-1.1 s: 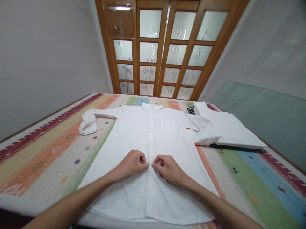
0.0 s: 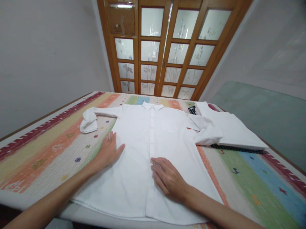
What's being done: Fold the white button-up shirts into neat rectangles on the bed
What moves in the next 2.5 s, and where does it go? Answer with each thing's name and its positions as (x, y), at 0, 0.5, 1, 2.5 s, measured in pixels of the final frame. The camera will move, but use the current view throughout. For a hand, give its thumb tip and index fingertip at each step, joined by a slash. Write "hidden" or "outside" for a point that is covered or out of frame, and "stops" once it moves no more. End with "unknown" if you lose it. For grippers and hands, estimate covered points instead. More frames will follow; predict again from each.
left hand: (123, 144)/(115, 134) (111, 138)/(107, 130) unknown
right hand: (156, 176)/(149, 171) (154, 212)/(143, 179) (192, 160)/(192, 152) (204, 178)/(204, 164)

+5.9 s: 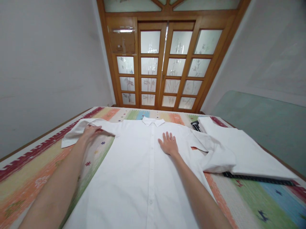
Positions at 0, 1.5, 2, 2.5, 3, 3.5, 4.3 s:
left hand: (102, 128)/(98, 124) (111, 130)/(107, 129) (98, 124)/(90, 119) unknown

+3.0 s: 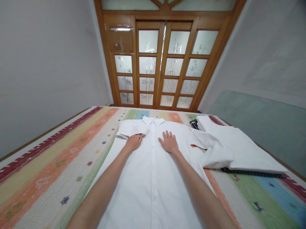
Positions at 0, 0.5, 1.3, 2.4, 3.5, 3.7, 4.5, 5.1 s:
left hand: (141, 137)/(142, 136) (140, 139)/(141, 138) (141, 140)/(144, 135) (143, 142)/(146, 141) (133, 122)/(131, 126) (131, 124)/(129, 126) (129, 122)/(127, 125) (128, 122)/(128, 123)
right hand: (159, 139)/(164, 133) (158, 140)/(162, 134) (151, 131)/(149, 129) (179, 128)/(179, 122) (179, 135)/(179, 131) (180, 135)/(179, 132) (181, 135)/(179, 133) (182, 135)/(182, 131)

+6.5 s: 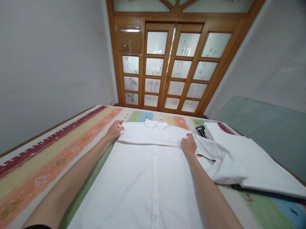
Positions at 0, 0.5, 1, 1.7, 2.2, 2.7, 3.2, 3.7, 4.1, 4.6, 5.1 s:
left hand: (122, 128)/(123, 124) (118, 140)/(121, 133) (115, 140)/(116, 133) (119, 135)/(117, 140) (122, 139)/(121, 131) (134, 132)/(131, 129) (132, 128)/(124, 124) (142, 136)/(135, 130) (150, 142)/(144, 134) (147, 140)/(144, 133) (137, 137)/(133, 131)
right hand: (185, 139)/(186, 135) (185, 139)/(187, 135) (186, 140)/(188, 135) (183, 139)/(182, 139) (179, 139)/(177, 137) (173, 140)/(172, 136) (167, 145)/(170, 135) (166, 144)/(170, 134) (164, 141)/(165, 135) (153, 141)/(156, 134) (177, 142)/(176, 137)

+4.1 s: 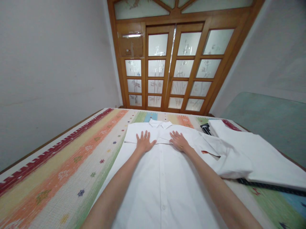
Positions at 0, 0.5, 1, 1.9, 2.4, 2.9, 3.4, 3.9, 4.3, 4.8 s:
left hand: (156, 140)/(149, 133) (153, 138)/(149, 132) (143, 136)/(138, 131) (165, 140)/(166, 135) (151, 136)/(152, 131) (134, 131)/(133, 128) (146, 130)/(142, 126) (137, 128)/(133, 126) (156, 142)/(153, 136) (156, 143)/(153, 137)
right hand: (169, 139)/(170, 134) (158, 139)/(160, 133) (182, 140)/(180, 135) (178, 139)/(182, 134) (177, 139)/(180, 134) (178, 139)/(180, 133) (178, 139)/(180, 134) (178, 139)/(180, 134) (180, 144)/(179, 138) unknown

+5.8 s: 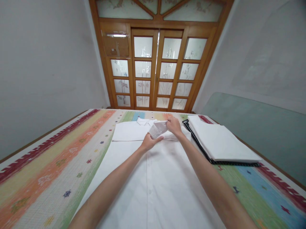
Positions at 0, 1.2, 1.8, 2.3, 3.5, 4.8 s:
left hand: (162, 138)/(159, 132) (130, 120)/(130, 121) (122, 132)/(120, 134) (121, 132)/(119, 131) stops
right hand: (169, 123)/(165, 124) (166, 131)/(166, 129) (169, 132)/(171, 129) (174, 128)/(171, 124) (176, 126)/(175, 123) (157, 126)/(159, 123)

